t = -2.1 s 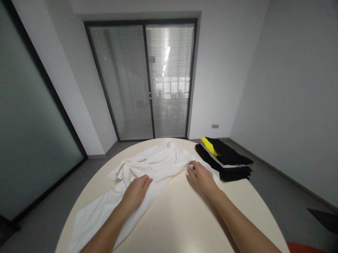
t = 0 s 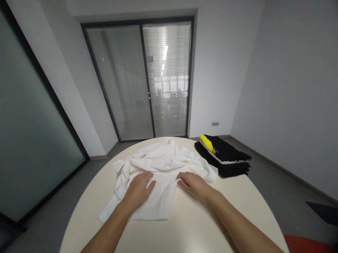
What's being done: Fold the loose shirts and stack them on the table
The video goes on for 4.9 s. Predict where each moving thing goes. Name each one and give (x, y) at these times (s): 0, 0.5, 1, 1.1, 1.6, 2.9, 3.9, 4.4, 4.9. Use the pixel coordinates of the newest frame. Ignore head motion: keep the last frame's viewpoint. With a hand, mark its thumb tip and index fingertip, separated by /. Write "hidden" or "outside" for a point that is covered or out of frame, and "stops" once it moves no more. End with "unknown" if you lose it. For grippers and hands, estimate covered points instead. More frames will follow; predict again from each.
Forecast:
white t-shirt: (158, 176) (159, 169) (161, 172) (161, 172) (163, 174) (161, 187) (158, 182) (162, 185) (162, 187)
left hand: (154, 182)/(154, 175) (162, 185)/(165, 184) (160, 182)/(165, 191) (164, 192)/(166, 190) (166, 197)/(161, 179) (125, 173)/(129, 165) (140, 174)/(141, 166) (155, 172)/(153, 164) (157, 186)/(153, 174)
right hand: (179, 182)/(178, 183) (184, 181)/(184, 174) (190, 169)/(190, 178) (191, 168)/(193, 180) (182, 182)/(180, 183) (183, 177)/(183, 167) (184, 192)/(177, 171) (172, 250)/(160, 214) (178, 237)/(169, 191)

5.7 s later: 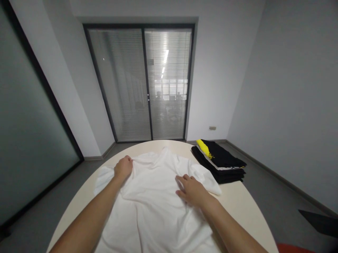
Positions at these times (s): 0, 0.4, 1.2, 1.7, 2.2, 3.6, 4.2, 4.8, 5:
white t-shirt: (157, 195) (157, 200) (158, 205) (157, 205) (156, 203) (160, 205) (166, 209) (162, 192) (160, 195)
left hand: (130, 160)/(130, 162) (132, 159)/(131, 165) (123, 161)/(124, 161) (129, 156)/(130, 156) (127, 153)/(127, 155) (167, 164)/(168, 167) (172, 188)/(172, 179) (145, 147)/(141, 147) (141, 146)/(137, 146)
right hand: (178, 193)/(176, 179) (182, 205)/(184, 186) (191, 177)/(193, 177) (189, 174)/(189, 176) (180, 170)/(180, 169) (165, 176)/(162, 183) (174, 189)/(161, 169) (186, 156)/(185, 151) (188, 185)/(181, 173)

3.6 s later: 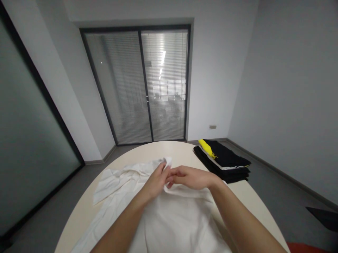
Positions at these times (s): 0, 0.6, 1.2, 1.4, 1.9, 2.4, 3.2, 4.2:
white t-shirt: (166, 209) (173, 213) (168, 195) (166, 199) (173, 204) (172, 203) (166, 204) (158, 174)
left hand: (171, 166)/(172, 169) (179, 191)/(178, 182) (148, 150)/(144, 150) (144, 148)/(139, 149) (164, 175)/(151, 150) (142, 164)/(143, 160) (147, 179)/(151, 174) (136, 177)/(140, 174)
right hand: (170, 179)/(168, 186) (180, 192)/(165, 171) (191, 157)/(188, 152) (194, 187)/(186, 175) (193, 158)/(190, 154) (202, 145)/(201, 139) (198, 170)/(196, 163) (196, 160)/(196, 160)

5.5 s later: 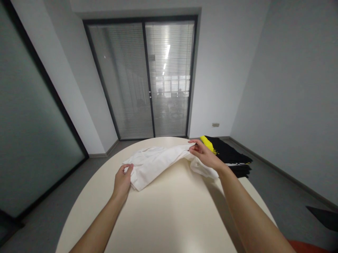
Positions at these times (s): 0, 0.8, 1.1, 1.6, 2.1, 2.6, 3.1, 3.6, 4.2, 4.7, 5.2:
white t-shirt: (157, 162) (156, 169) (156, 170) (167, 169) (171, 183) (167, 185) (162, 171) (161, 165) (161, 162) (163, 168) (162, 179)
left hand: (134, 164)/(133, 164) (138, 177)/(140, 164) (138, 174)/(144, 172) (149, 178)/(153, 177) (181, 226)/(188, 221) (147, 179)/(144, 170) (142, 163)/(141, 159) (166, 185)/(167, 176) (163, 168)/(164, 176) (162, 169)/(162, 181) (140, 176)/(141, 172)
right hand: (190, 150)/(188, 144) (178, 177)/(174, 172) (175, 169)/(174, 169) (199, 138)/(200, 147) (193, 164)/(197, 166) (181, 177)/(181, 169) (180, 169)/(180, 160) (183, 161)/(183, 160) (180, 175)/(180, 172) (186, 195)/(182, 196) (179, 205)/(174, 191)

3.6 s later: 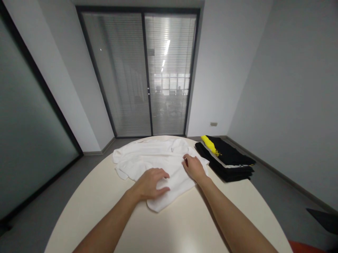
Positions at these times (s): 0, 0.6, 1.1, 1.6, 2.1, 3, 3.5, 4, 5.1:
white t-shirt: (161, 167) (162, 163) (163, 170) (163, 181) (159, 193) (151, 203) (153, 204) (149, 208) (141, 195)
left hand: (167, 189)/(168, 179) (164, 170)/(164, 178) (162, 171)/(162, 184) (138, 177)/(139, 173) (116, 186)/(113, 186) (131, 196)/(120, 198) (145, 178)/(140, 169) (144, 180)/(136, 174) (165, 184)/(163, 171)
right hand: (184, 162)/(184, 160) (183, 178)/(182, 174) (189, 200)/(184, 201) (182, 212)/(176, 196) (197, 232)/(182, 186) outside/(169, 200) (175, 227)/(170, 185) (174, 209)/(169, 183) (173, 150)/(174, 146)

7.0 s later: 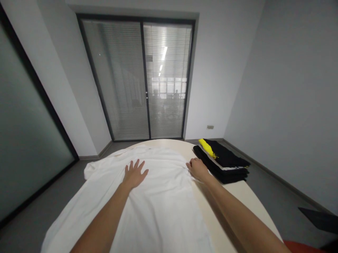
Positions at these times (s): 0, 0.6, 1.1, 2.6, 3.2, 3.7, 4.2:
left hand: (147, 170)/(144, 162) (179, 223)/(187, 197) (189, 228)/(193, 204) (186, 219)/(193, 196) (188, 219)/(195, 198) (173, 189)/(176, 176) (176, 193)/(178, 180)
right hand: (188, 163)/(191, 165) (188, 158)/(191, 156) (182, 171)/(190, 162) (206, 162)/(203, 154) (199, 160)/(191, 144) (189, 164)/(186, 158) (188, 169)/(186, 166)

